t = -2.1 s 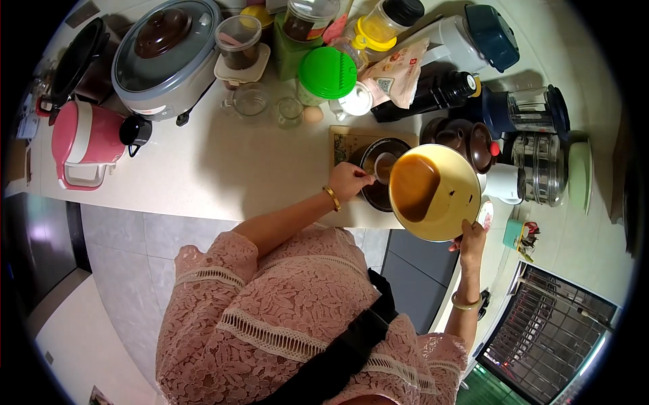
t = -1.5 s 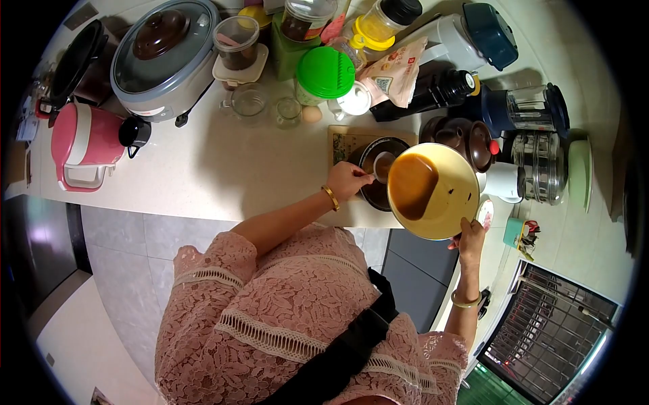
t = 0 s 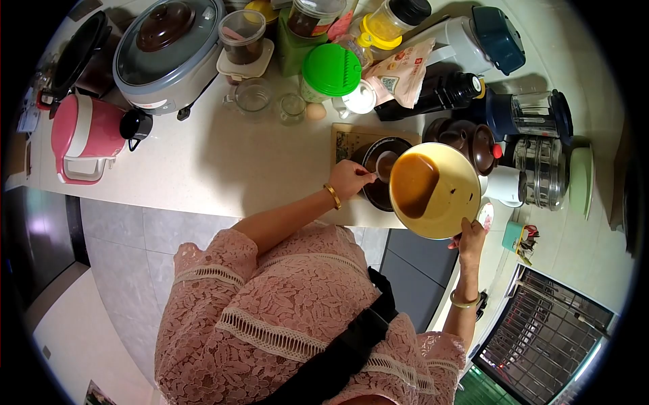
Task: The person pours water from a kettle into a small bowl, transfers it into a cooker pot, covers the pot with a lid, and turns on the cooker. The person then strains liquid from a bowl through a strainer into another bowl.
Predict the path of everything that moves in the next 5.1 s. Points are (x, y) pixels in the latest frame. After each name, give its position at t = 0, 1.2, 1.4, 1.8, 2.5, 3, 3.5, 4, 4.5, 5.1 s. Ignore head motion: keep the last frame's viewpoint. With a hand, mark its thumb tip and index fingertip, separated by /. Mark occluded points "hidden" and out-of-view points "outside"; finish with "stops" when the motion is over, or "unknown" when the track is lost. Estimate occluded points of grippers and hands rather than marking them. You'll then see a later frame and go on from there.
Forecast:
yellow enamel bowl: (435, 191) (436, 190) (436, 189) (435, 192) (448, 190) (435, 189) (444, 193) stops
right hand: (466, 217)/(458, 227) (469, 215)/(460, 226) (468, 215)/(460, 226) (462, 219)/(453, 229) (462, 226)/(451, 230) (447, 228)/(435, 231) (464, 228)/(453, 233) (459, 229)/(448, 234) (468, 227)/(458, 234) (471, 220)/(462, 231)

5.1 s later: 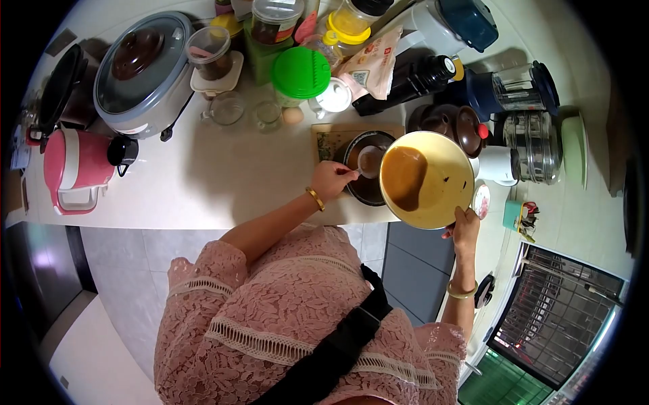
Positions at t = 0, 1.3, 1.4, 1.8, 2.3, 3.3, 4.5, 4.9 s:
right hand: (460, 205)/(453, 217) (460, 200)/(453, 211) (461, 200)/(454, 211) (462, 200)/(455, 211) (464, 200)/(457, 211) (438, 217)/(429, 220) (443, 212)/(432, 214) (454, 214)/(443, 219)

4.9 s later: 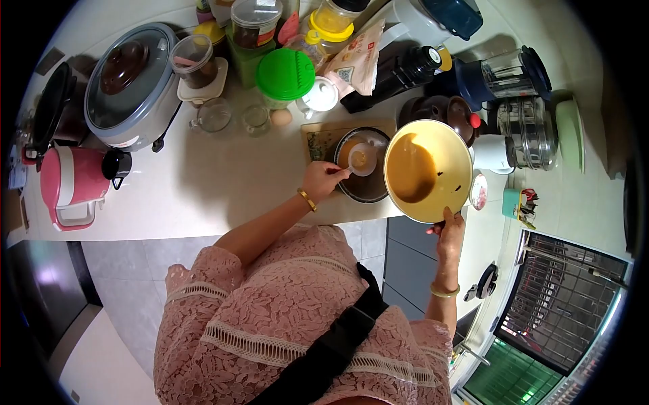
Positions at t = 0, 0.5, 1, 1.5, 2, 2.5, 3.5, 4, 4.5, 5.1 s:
yellow enamel bowl: (428, 171) (417, 175) (416, 170) (415, 169) (413, 169) (415, 168) stops
right hand: (449, 206)/(438, 212) (451, 203)/(441, 212) (451, 196)/(444, 207) (450, 192)/(444, 203) (450, 191)/(444, 203) (453, 190)/(446, 202) (433, 207)/(424, 209) (439, 202)/(427, 209) (451, 204)/(442, 212) (453, 196)/(446, 207)

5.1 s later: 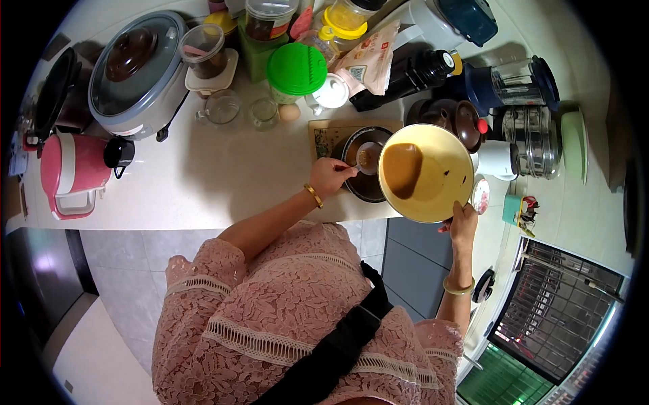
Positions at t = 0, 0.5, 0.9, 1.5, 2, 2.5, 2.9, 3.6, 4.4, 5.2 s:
right hand: (459, 200)/(451, 211) (458, 194)/(451, 206) (457, 192)/(450, 204) (457, 195)/(448, 206) (430, 211)/(421, 213) (447, 213)/(436, 219) (441, 210)/(429, 215) (457, 204)/(447, 210) (455, 196)/(447, 206) (455, 191)/(447, 203)

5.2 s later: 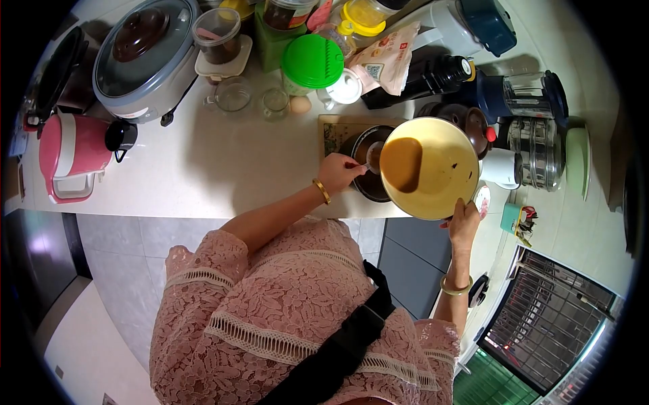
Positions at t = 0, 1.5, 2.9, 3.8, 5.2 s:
right hand: (462, 197)/(453, 208) (444, 215)/(433, 217) (466, 206)/(456, 215) unknown

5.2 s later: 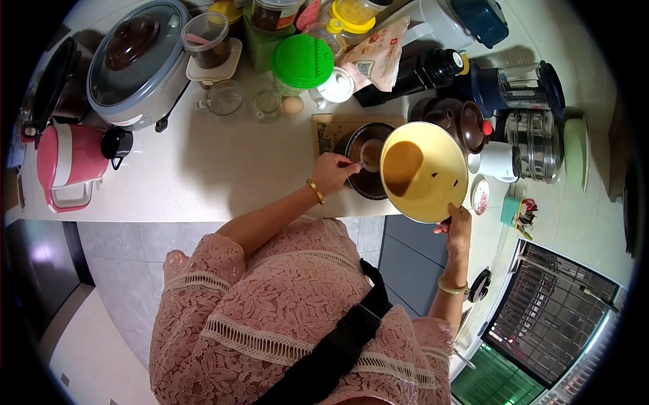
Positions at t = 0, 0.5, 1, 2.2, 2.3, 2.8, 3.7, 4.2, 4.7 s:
right hand: (453, 203)/(442, 212) (442, 209)/(430, 213) (456, 209)/(445, 218) (462, 193)/(455, 206) (462, 192)/(455, 205) (463, 190)/(455, 203) (465, 188)/(457, 200) (463, 190)/(456, 202) (447, 208)/(437, 216)

